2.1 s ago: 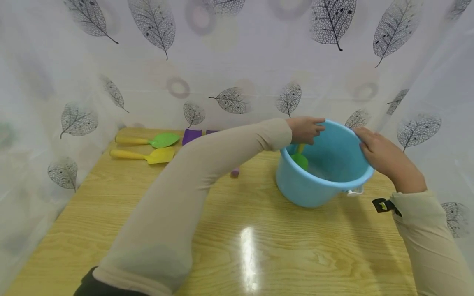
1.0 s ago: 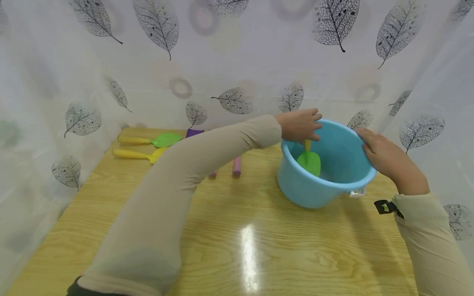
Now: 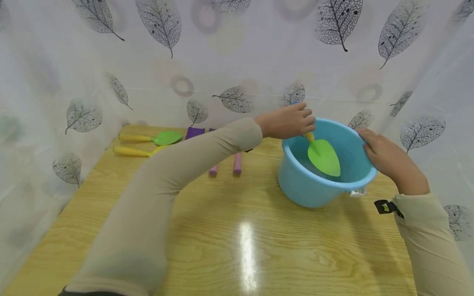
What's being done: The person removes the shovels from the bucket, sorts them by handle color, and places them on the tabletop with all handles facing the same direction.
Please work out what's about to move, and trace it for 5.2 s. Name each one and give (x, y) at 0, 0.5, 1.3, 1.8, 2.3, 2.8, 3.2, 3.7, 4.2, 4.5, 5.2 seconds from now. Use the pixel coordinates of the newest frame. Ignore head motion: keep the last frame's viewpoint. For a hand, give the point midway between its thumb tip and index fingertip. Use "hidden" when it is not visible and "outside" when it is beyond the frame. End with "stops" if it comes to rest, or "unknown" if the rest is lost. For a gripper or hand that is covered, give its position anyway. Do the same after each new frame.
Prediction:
green toy shovel with yellow handle: (314, 144) (312, 140) (305, 136) (298, 134) (292, 135) (279, 135) (266, 134) (254, 136) (246, 141) (240, 144) (223, 147)
left hand: (306, 130) (302, 127) (290, 129) (283, 128) (276, 130) (264, 130) (250, 131) (240, 133) (231, 137) (225, 140) (207, 143)

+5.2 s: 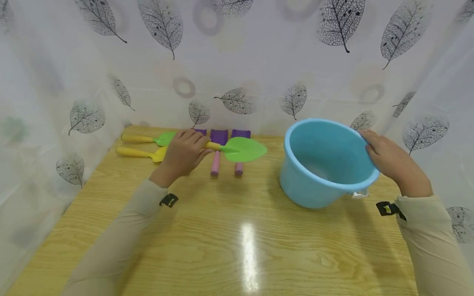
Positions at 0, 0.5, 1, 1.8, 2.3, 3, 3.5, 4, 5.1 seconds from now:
green toy shovel with yellow handle: (224, 149) (212, 151) (204, 153) (191, 156) (182, 157) (171, 159) (165, 160) (159, 161) (148, 164)
left hand: (209, 145) (197, 147) (190, 150) (176, 153) (167, 155) (157, 157) (152, 158) (146, 159) (132, 162)

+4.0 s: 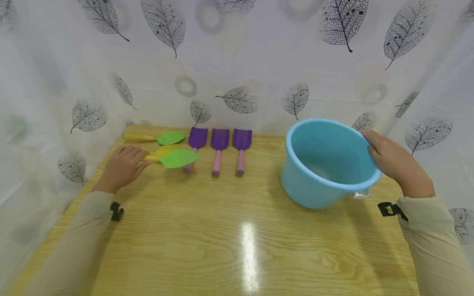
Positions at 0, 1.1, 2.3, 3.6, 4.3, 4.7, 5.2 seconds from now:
green toy shovel with yellow handle: (161, 160) (149, 163) (140, 167) (138, 170) (141, 171) stops
left hand: (147, 158) (134, 161) (124, 165) (126, 167) (128, 170) stops

